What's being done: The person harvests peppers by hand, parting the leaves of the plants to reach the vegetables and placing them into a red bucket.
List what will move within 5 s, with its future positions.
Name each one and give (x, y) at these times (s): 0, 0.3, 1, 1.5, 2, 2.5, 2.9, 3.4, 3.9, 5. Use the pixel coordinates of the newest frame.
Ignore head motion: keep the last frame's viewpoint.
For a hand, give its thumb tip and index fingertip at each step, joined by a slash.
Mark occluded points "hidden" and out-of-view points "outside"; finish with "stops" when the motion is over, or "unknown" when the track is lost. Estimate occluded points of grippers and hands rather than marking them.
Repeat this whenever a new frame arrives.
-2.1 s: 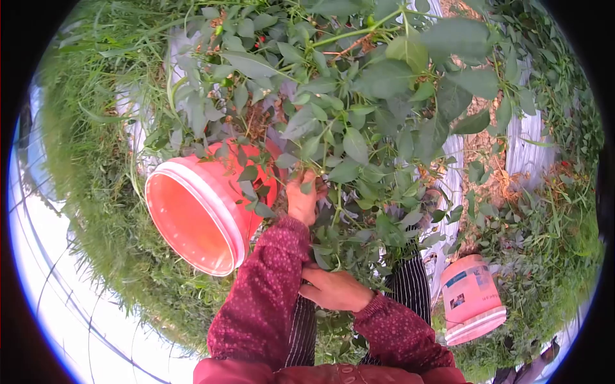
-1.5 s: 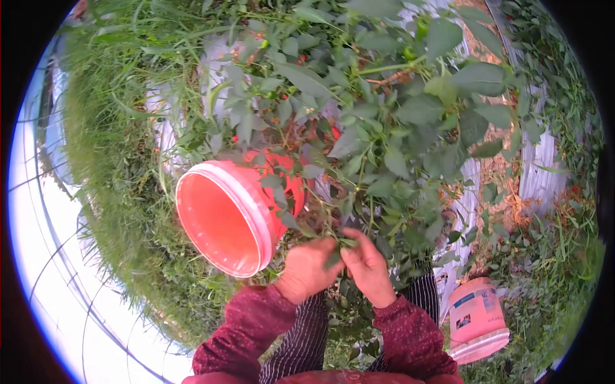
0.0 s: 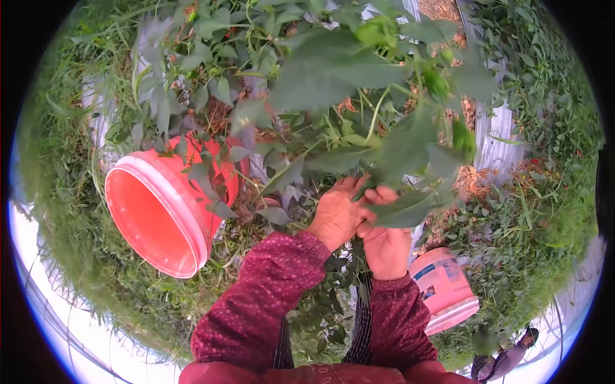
leafy pepper plant branch: (370, 149) (341, 145) (329, 166) (334, 170) (330, 176) (332, 173) (331, 174) (332, 176) (330, 175) (319, 185)
left hand: (364, 212)/(372, 185) (362, 211)/(356, 174) (304, 192)/(303, 180) (318, 213)/(321, 201) (315, 224)/(313, 204) (308, 178)/(308, 172) (312, 190)/(314, 183) (279, 215)/(279, 201) (308, 204)/(312, 200) (279, 257)/(293, 242)
right hand: (386, 206)/(380, 191) (358, 198)/(365, 176) (344, 186)/(344, 172) (361, 178)/(359, 167) (365, 174)/(364, 166) (362, 174)/(360, 165) (360, 174)/(358, 166) (364, 173)/(362, 166) (359, 175)/(358, 168) (346, 184)/(343, 174)

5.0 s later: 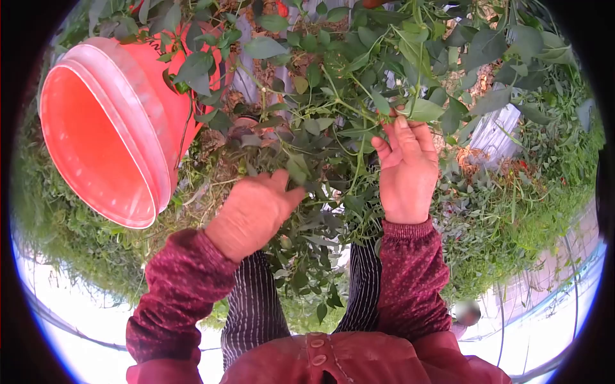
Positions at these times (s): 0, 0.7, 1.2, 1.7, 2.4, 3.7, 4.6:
leafy pepper plant branch: (363, 113) (352, 126) (340, 159) (314, 152) (340, 108) (346, 108) (406, 129)
slender green pepper: hidden hidden hidden hidden hidden (385, 166) (399, 229)
left hand: (278, 203)/(301, 184) (293, 254)/(290, 240) (293, 267)/(290, 253) (291, 298)/(284, 293) (355, 168)/(351, 163) (375, 185)/(383, 161) (373, 229)/(400, 214)
right hand: (404, 123)/(400, 110) (336, 180)/(331, 164) (310, 251)/(308, 244) (287, 252)/(289, 257) (272, 239)/(264, 210) (274, 251)/(264, 225) (381, 183)/(372, 195)

